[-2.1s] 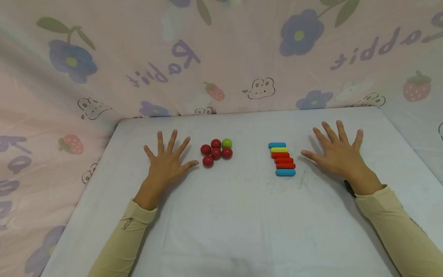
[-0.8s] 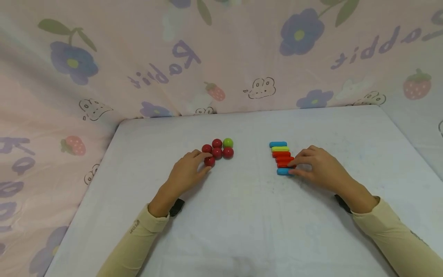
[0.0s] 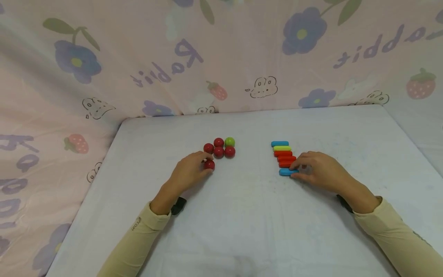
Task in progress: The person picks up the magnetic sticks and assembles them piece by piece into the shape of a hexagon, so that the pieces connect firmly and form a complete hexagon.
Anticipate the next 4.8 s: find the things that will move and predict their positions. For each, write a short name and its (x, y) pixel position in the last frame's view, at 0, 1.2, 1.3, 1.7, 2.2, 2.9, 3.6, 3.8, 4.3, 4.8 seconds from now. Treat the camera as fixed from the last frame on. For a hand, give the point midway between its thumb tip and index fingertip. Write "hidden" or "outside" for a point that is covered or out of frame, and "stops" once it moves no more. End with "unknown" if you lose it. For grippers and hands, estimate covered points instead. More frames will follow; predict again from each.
blue magnetic stick: (289, 172) (289, 173) (289, 173) (289, 174) (288, 169) (282, 173) (274, 171) (270, 171) (268, 170) (258, 171)
right hand: (295, 176) (294, 177) (294, 178) (293, 178) (293, 174) (286, 177) (278, 175) (274, 174) (271, 173) (261, 175)

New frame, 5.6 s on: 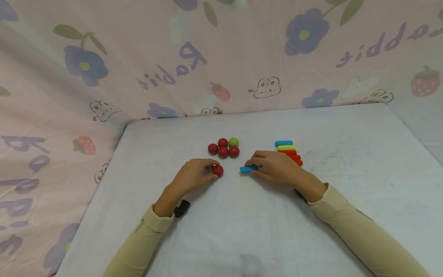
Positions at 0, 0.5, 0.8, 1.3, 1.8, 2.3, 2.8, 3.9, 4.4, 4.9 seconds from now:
blue magnetic stick: (249, 168) (241, 169) (235, 169) stops
right hand: (250, 172) (242, 172) (237, 172) (234, 172) (235, 174) (235, 173) (235, 173) (234, 172) (239, 173) (240, 173)

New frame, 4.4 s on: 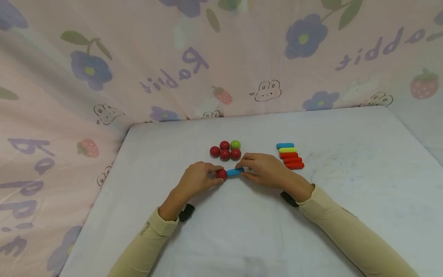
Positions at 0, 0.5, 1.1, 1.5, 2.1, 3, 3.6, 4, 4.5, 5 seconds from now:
right hand: (241, 175) (242, 175) (250, 164) (248, 153) (240, 156) (239, 159) stops

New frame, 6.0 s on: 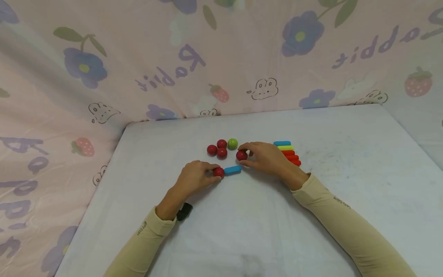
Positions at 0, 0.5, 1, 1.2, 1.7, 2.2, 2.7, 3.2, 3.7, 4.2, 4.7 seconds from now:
left hand: (221, 175) (221, 174) (221, 175) (220, 175) (221, 175) (222, 177) (223, 178) (223, 180) (220, 183) stops
right hand: (242, 158) (244, 160) (245, 164) (245, 164) (246, 165) (246, 165) (246, 165) (251, 165) (289, 165) (298, 170) (299, 170)

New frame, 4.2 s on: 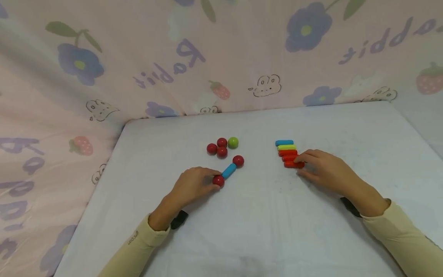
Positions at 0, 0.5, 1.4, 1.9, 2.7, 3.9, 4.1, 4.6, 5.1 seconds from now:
red magnetic stick: (293, 165) (295, 166) (296, 166) (295, 166) (281, 165) (265, 164) (263, 163) (258, 161) (252, 161)
right hand: (300, 170) (302, 171) (301, 169) (300, 170) (285, 169) (268, 168) (266, 167) (260, 165) (254, 164)

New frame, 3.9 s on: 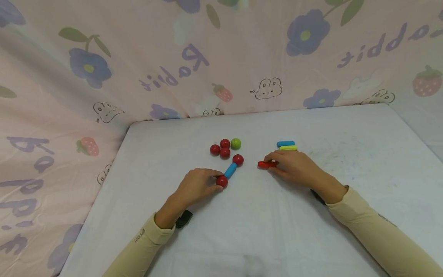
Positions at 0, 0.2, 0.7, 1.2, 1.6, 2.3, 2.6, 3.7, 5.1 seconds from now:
red magnetic ball: (222, 182) (222, 182) (222, 182) (222, 182) (222, 182) (223, 184) (226, 187) (223, 208) (230, 205)
blue magnetic stick: (230, 170) (230, 171) (230, 170) (230, 171) (231, 171) (230, 171) (230, 173) (221, 191) (224, 190)
red magnetic ball: (238, 160) (238, 160) (238, 160) (238, 160) (239, 160) (234, 160) (233, 161) (220, 177) (219, 176)
red magnetic stick: (267, 165) (265, 163) (260, 161) (255, 161) (253, 161) (249, 160) (247, 161) (233, 172) (230, 169)
right hand: (270, 168) (268, 167) (262, 165) (256, 164) (256, 164) (251, 163) (250, 164) (237, 175) (229, 153)

